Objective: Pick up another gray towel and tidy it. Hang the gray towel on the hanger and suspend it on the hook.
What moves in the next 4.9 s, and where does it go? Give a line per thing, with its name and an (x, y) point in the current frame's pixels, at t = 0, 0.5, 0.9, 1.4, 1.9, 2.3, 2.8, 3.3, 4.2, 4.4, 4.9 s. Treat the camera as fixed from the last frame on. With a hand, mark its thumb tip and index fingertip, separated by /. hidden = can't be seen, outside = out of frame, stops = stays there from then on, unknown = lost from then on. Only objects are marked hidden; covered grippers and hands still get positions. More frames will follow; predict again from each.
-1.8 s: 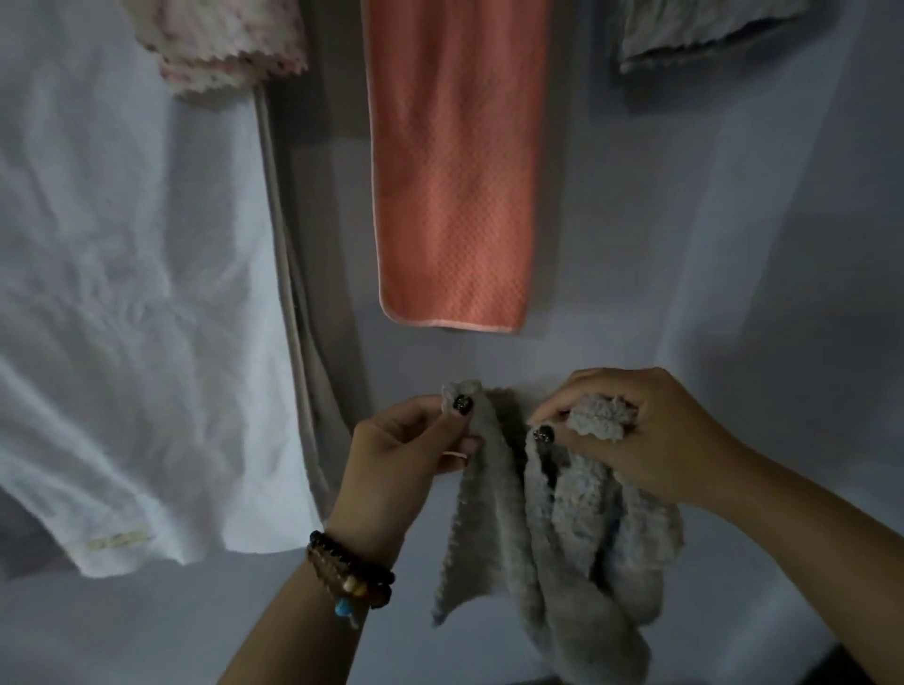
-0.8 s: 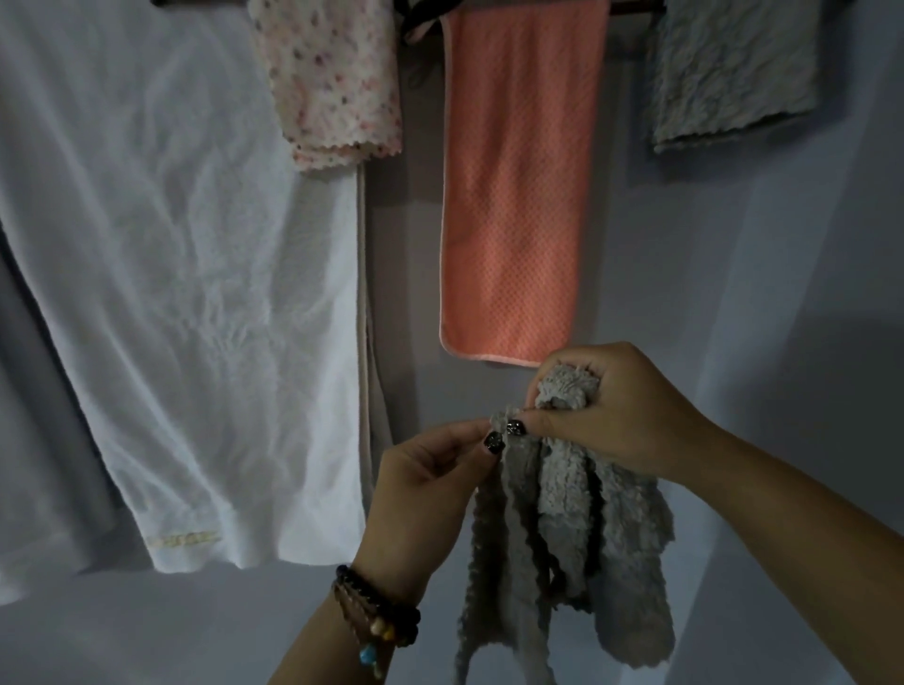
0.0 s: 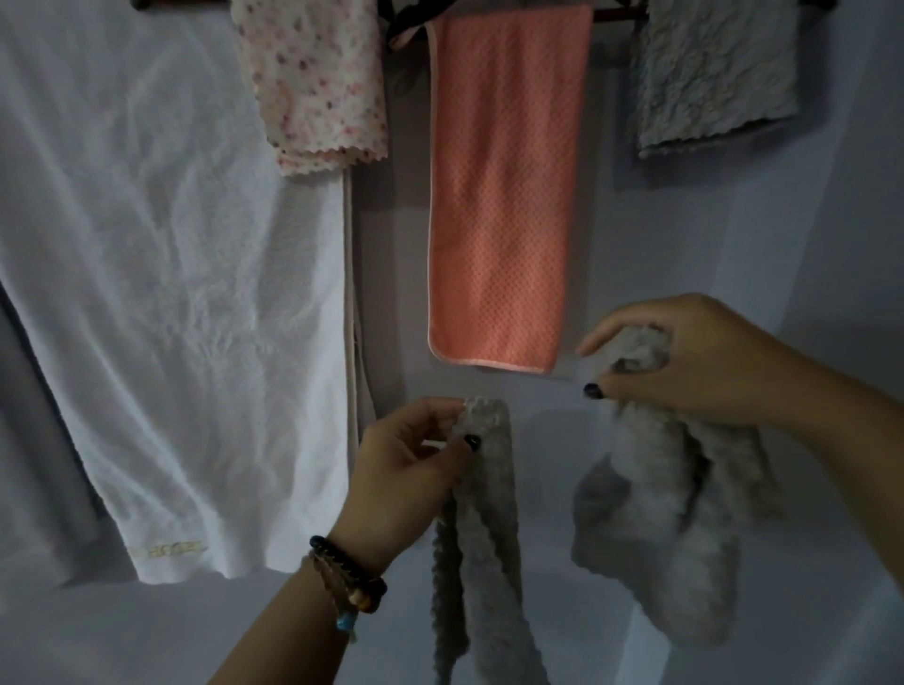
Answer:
gray textured towel: (483, 551) (431, 460) (502, 454) (498, 396) (452, 310) (481, 195) (411, 33) (417, 76) (383, 1) outside (399, 8)
gray textured towel: (671, 494) (585, 521) (662, 443) (653, 416) (618, 373) (609, 212) (515, 82) (523, 123) (610, 95) (609, 72) (578, 97)
pink floral cloth: (314, 85) (314, 85) (314, 85) (314, 85) (314, 85) (314, 85) (314, 85) (314, 85) (314, 85) (314, 85) (271, 21)
black wooden hanger with chipped end: (410, 11) (410, 11) (410, 11) (410, 11) (410, 11) (410, 11) (410, 11) (410, 11) outside outside outside
left hand: (465, 439)/(483, 415) (417, 370)/(445, 335) (412, 346)/(424, 331) (437, 298)/(447, 307) (462, 138)/(476, 146) (406, 10)/(422, 31) outside outside outside outside outside
right hand: (588, 387)/(580, 358) (507, 435)/(498, 407) (541, 312)/(556, 309) (560, 273)/(568, 237) (555, 225)/(548, 222) (547, 18)/outside outside outside outside outside outside

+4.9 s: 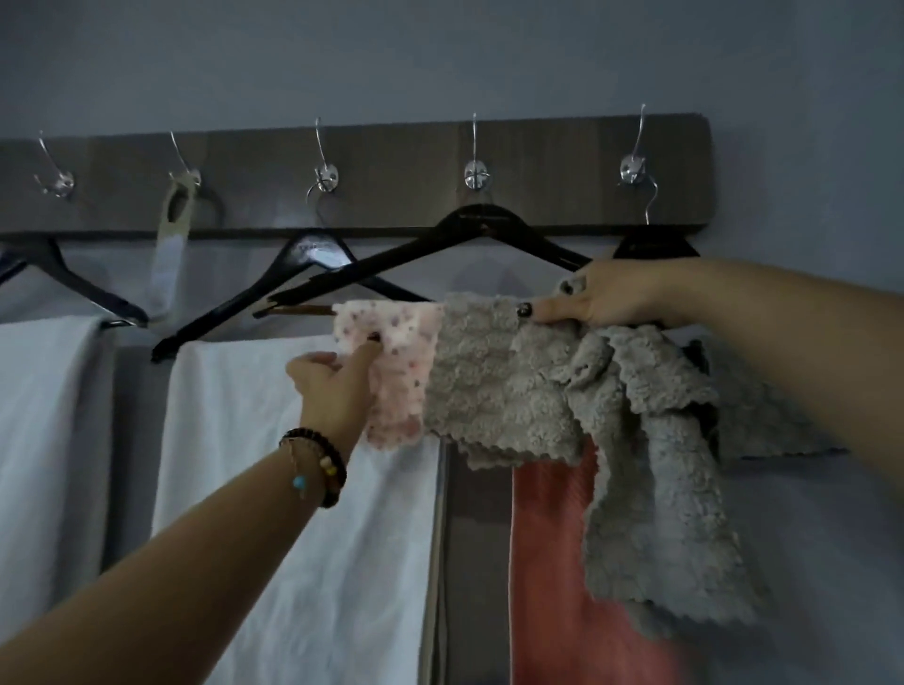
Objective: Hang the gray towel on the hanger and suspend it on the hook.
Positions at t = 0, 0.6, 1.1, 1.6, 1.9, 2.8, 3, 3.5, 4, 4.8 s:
gray textured towel: (487, 379) (488, 396) (499, 402) (491, 399) (451, 391) (443, 406) stops
gray textured towel: (657, 459) (629, 469) (667, 482) (647, 477) (651, 497) (657, 626) (649, 641) outside outside outside
pink floral cloth: (388, 370) (351, 389) (328, 390) stops
black wooden hanger with chipped end: (477, 233) (475, 251) (473, 254) (470, 251) (459, 248) (475, 257) stops
left hand: (371, 340)/(338, 359) (332, 377)/(294, 367) (467, 376)/(464, 388) (463, 359)/(446, 377) (415, 350)/(393, 385) (582, 451)/(588, 458) (562, 437)/(579, 465) (535, 501)/(522, 521) (533, 554)/(545, 566) (526, 540)/(550, 562)
right hand: (518, 317)/(561, 322) (516, 356)/(544, 333) (562, 367)/(572, 347) (578, 369)/(568, 345) (571, 377)/(562, 367) (601, 407)/(593, 404) (689, 502)/(655, 482) (803, 590)/(757, 550) (687, 640)/(671, 644) (568, 547)/(590, 566)

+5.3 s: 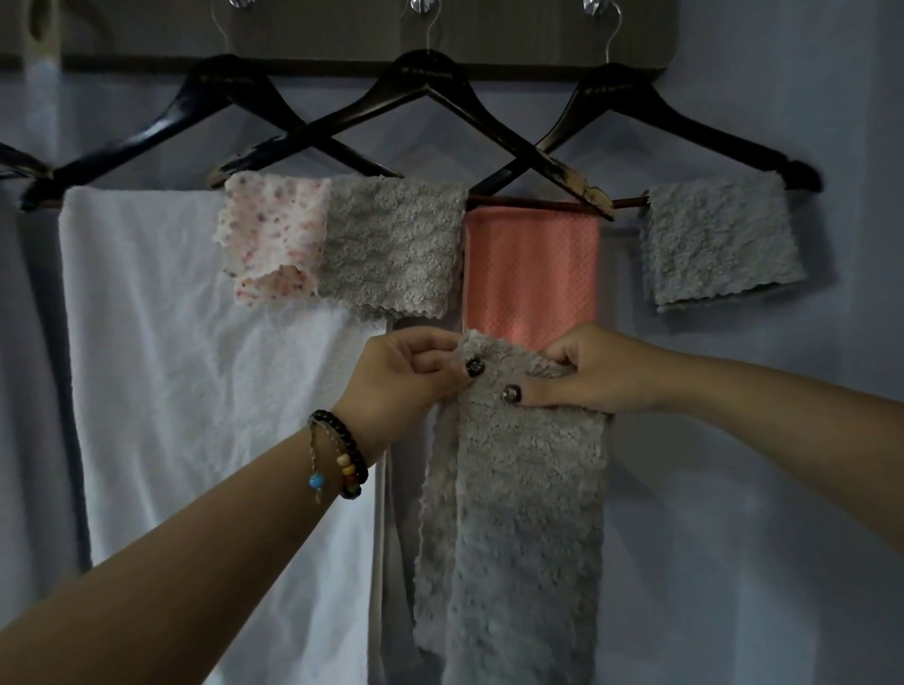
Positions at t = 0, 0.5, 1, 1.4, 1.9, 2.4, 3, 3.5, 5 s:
gray textured towel: (520, 516) (515, 478) (557, 509) (566, 464) (471, 481) (609, 412) (558, 354) (512, 186) (547, 230)
black wooden hanger with chipped end: (424, 96) (424, 96) (424, 96) (424, 96) (424, 96) (424, 96) (424, 96) (424, 96) (429, 64)
left hand: (469, 374)/(474, 351) (465, 371)/(472, 344) (465, 390)/(473, 383) (453, 391)/(472, 382) (452, 333)/(462, 298) (546, 394)/(553, 389) (531, 254)/(543, 244) (476, 129)/(477, 133) (480, 187)/(485, 167)
right hand: (506, 398)/(560, 401) (543, 378)/(611, 369) (560, 377)/(584, 350) (555, 363)/(592, 339) (526, 371)/(532, 347) (554, 282)/(573, 289) (600, 265)/(631, 270) (552, 124)/(544, 135) (481, 193)/(502, 175)

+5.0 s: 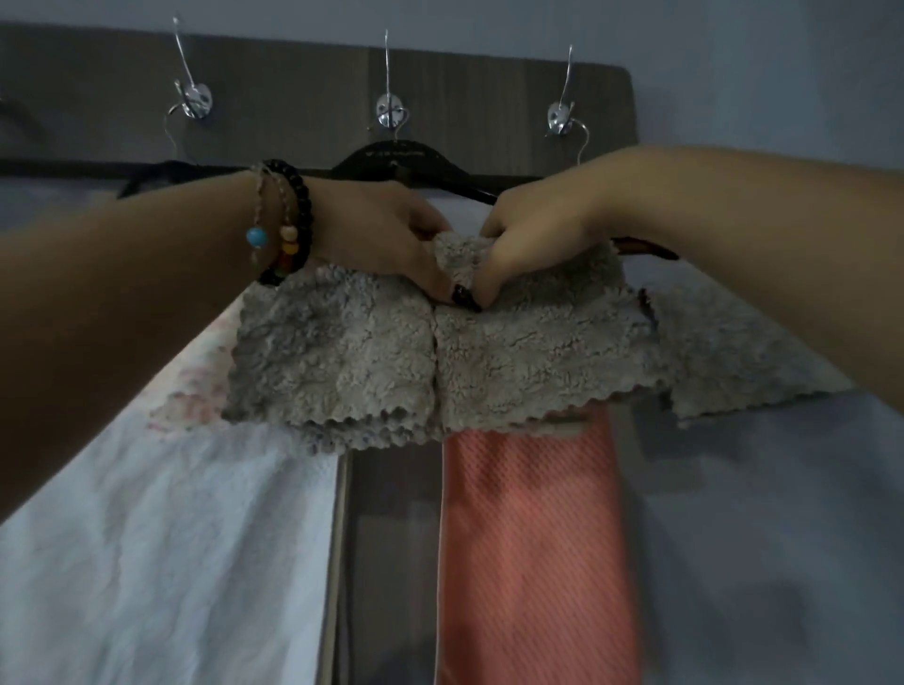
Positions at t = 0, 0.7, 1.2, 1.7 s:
gray textured towel: (544, 346) (522, 336) (536, 353) (525, 362)
black wooden hanger with chipped end: (400, 169) (420, 174) (398, 190) (394, 198)
left hand: (463, 300)/(466, 276) (493, 297)/(478, 297) (489, 309)/(470, 295) (463, 347)/(432, 269)
right hand: (463, 306)/(484, 284) (579, 335)/(563, 342) (601, 348)/(578, 354) (564, 355)/(566, 353)

